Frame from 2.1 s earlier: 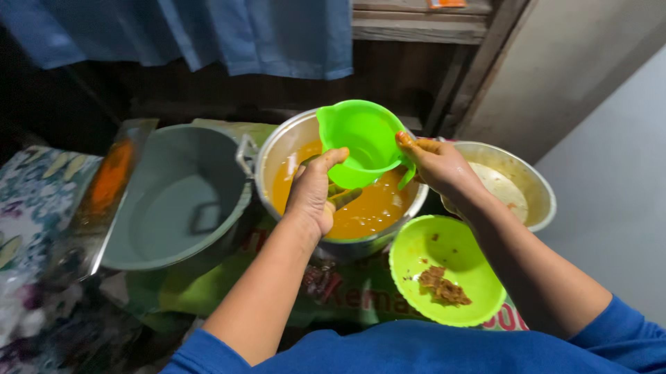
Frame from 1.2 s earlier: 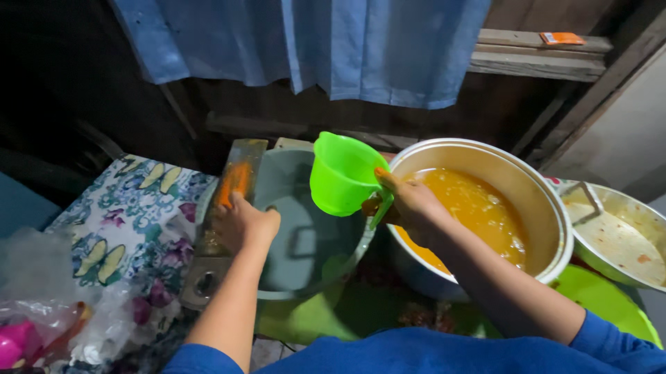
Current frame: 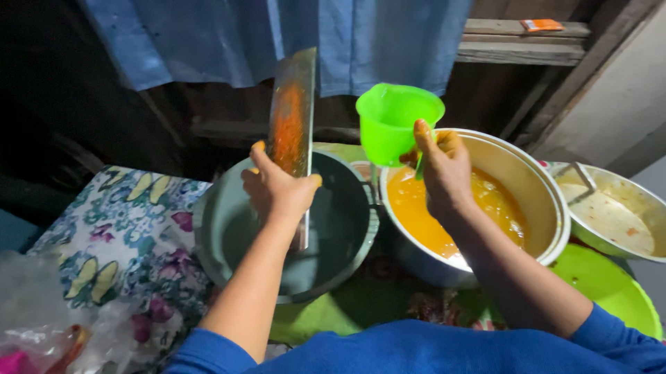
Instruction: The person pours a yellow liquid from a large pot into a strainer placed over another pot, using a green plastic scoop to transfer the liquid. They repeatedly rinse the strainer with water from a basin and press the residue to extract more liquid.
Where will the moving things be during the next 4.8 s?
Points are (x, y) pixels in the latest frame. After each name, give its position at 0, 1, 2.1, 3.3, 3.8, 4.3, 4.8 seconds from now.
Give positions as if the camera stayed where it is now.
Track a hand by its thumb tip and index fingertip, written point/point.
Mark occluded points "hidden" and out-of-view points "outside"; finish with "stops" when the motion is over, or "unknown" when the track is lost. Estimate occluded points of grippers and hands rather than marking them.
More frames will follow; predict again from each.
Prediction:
green plastic scoop: (399, 123) outside outside outside outside outside outside
flat metal grater: (291, 145) outside (626, 296) (636, 293) outside (656, 260) (593, 232)
left hand: (314, 182)/(258, 147) (651, 330)/outside (586, 316)/(588, 273) (605, 332)/(614, 260) (665, 343)/(645, 267) (657, 284)/(614, 208) (600, 237)/(532, 170)
right hand: (420, 125)/(420, 135) outside outside outside outside outside outside

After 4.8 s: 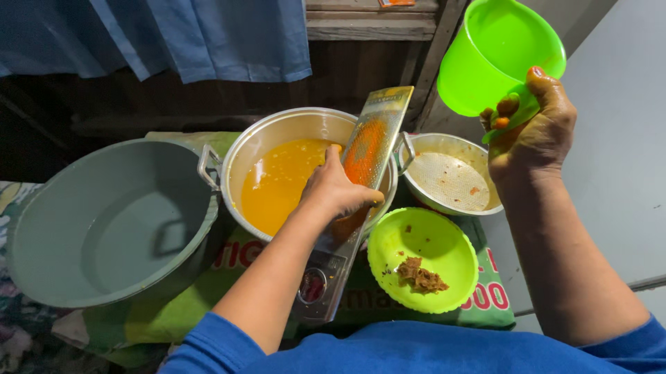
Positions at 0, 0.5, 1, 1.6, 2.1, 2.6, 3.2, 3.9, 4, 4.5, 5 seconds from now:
green plastic scoop: (499, 57) (476, 153) (440, 256) (453, 238) (520, 295) (576, 319) (578, 303) (577, 302) (576, 300) (552, 288) (516, 255)
flat metal grater: (354, 197) (367, 208) (386, 206) (395, 205) (439, 203) (441, 205) (440, 201) (440, 190) (439, 190) (450, 191) (450, 191)
round metal strainer: (454, 175) (454, 175) (454, 175) (474, 167) (518, 207) (563, 211) (567, 183) (564, 186) (561, 184) (539, 175) (466, 151)
left hand: (378, 199)/(329, 143) (392, 209)/(344, 152) (412, 209)/(367, 153) (424, 206)/(382, 155) (472, 202)/(426, 159) (471, 196)/(413, 165) (430, 180)/(413, 183) (436, 182)/(433, 182) (433, 184)/(434, 183) (453, 134)/(476, 166) (419, 174)/(423, 176)
right hand: (538, 72)/(529, 77) (535, 129)/(520, 148) (465, 200)/(465, 229) (487, 203)/(483, 211) (549, 246)/(550, 258) (612, 262)/(612, 279) (626, 243)/(613, 255) (621, 247)/(613, 263) (618, 243)/(610, 259) (594, 229)/(584, 242) (563, 184)/(542, 219)

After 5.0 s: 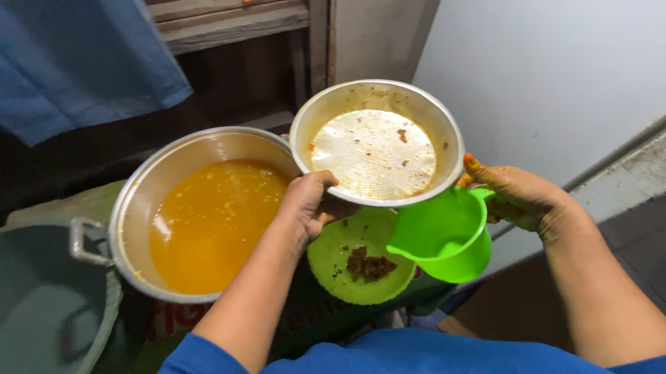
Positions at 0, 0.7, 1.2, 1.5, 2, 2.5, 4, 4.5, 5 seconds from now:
green plastic scoop: (444, 235) (416, 97) (280, 106) (323, 53) (363, 249) (399, 247) (380, 241) (305, 221) (19, 279)
round metal strainer: (376, 142) (271, 160) (194, 171) (196, 167) (290, 124) (376, 145) stops
grey-green plastic basin: (52, 301) (52, 301) (52, 301) (52, 301) (52, 301) (52, 301) (52, 301) (52, 301) (44, 322)
left hand: (336, 178)/(343, 177) (227, 215)/(236, 200) (138, 252)/(156, 234) (138, 235)/(155, 223) (261, 179)/(263, 178) (326, 166)/(307, 163) (272, 189)/(270, 190) (125, 220)/(122, 211) outside
right hand: (467, 156)/(459, 192) (473, 63)/(471, 71) (344, 50)/(336, 81) (365, 54)/(366, 67) (371, 164)/(358, 195) (414, 187)/(415, 202) (393, 186)/(399, 210) (322, 150)/(312, 176) (53, 211)/(62, 221)

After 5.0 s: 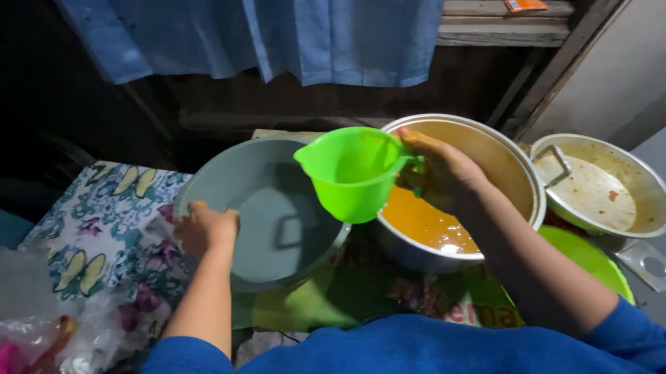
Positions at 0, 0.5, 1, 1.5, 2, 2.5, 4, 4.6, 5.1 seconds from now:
green plastic scoop: (354, 172) (293, 201) (293, 196) (296, 190) (299, 202) (290, 260) (326, 200) (521, 216) (642, 281)
grey-green plastic basin: (264, 213) (276, 213) (279, 214) (277, 217) (276, 219) (277, 218) (257, 221) stops
left hand: (227, 214)/(198, 207) (204, 236)/(191, 234) (200, 237)/(191, 230) (189, 226)/(183, 216) (188, 217)/(184, 207) (185, 213)/(183, 203) (247, 139)/(286, 177) (471, 165)/(487, 185) (591, 262)/(578, 245)
right hand: (407, 134)/(392, 144) (308, 189)/(307, 178) (302, 204)/(292, 189) (309, 207)/(295, 200) (315, 220)/(296, 209) (305, 243)/(303, 235) (368, 196)/(359, 187) (580, 228)/(566, 212) outside

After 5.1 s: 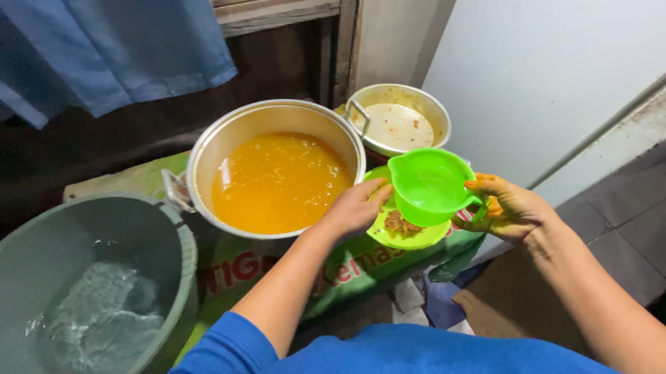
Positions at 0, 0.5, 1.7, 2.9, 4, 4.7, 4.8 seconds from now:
green plastic scoop: (432, 187) (459, 204) (462, 197) (425, 135) (118, 263) (135, 256) (136, 256)
grey-green plastic basin: (88, 289) (88, 289) (88, 289) (88, 289) (130, 277) (136, 281) (139, 281)
left hand: (393, 189)/(387, 178) (385, 219)/(376, 191) (384, 219)/(373, 190) (334, 189)/(333, 177) outside outside outside
right hand: (470, 184)/(464, 177) (490, 197)/(486, 189) (480, 190)/(479, 179) (472, 128)/(461, 126) (135, 265)/(126, 253) (162, 271)/(145, 269) (163, 271)/(146, 268)

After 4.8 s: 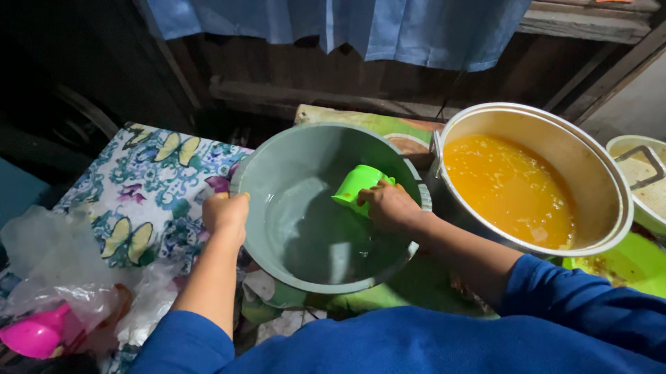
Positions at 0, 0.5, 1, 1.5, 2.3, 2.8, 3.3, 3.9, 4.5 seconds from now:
green plastic scoop: (360, 190) (364, 212) (363, 209) (374, 173) (397, 164) (538, 163) outside outside outside
grey-green plastic basin: (330, 207) (343, 204) (341, 199) (329, 205) (323, 201) stops
left hand: (248, 199)/(242, 204) (261, 181)/(254, 184) (261, 175)/(254, 179) (248, 186)/(239, 193) (346, 132)/(351, 151) (494, 130)/(495, 144) (659, 223)/(647, 219) (605, 243)/(583, 205) unknown
right hand: (374, 213)/(361, 203) (382, 221)/(379, 209) (396, 202)/(389, 199) (420, 170)/(411, 165) (449, 168)/(437, 159) (621, 181)/(598, 168) outside outside outside

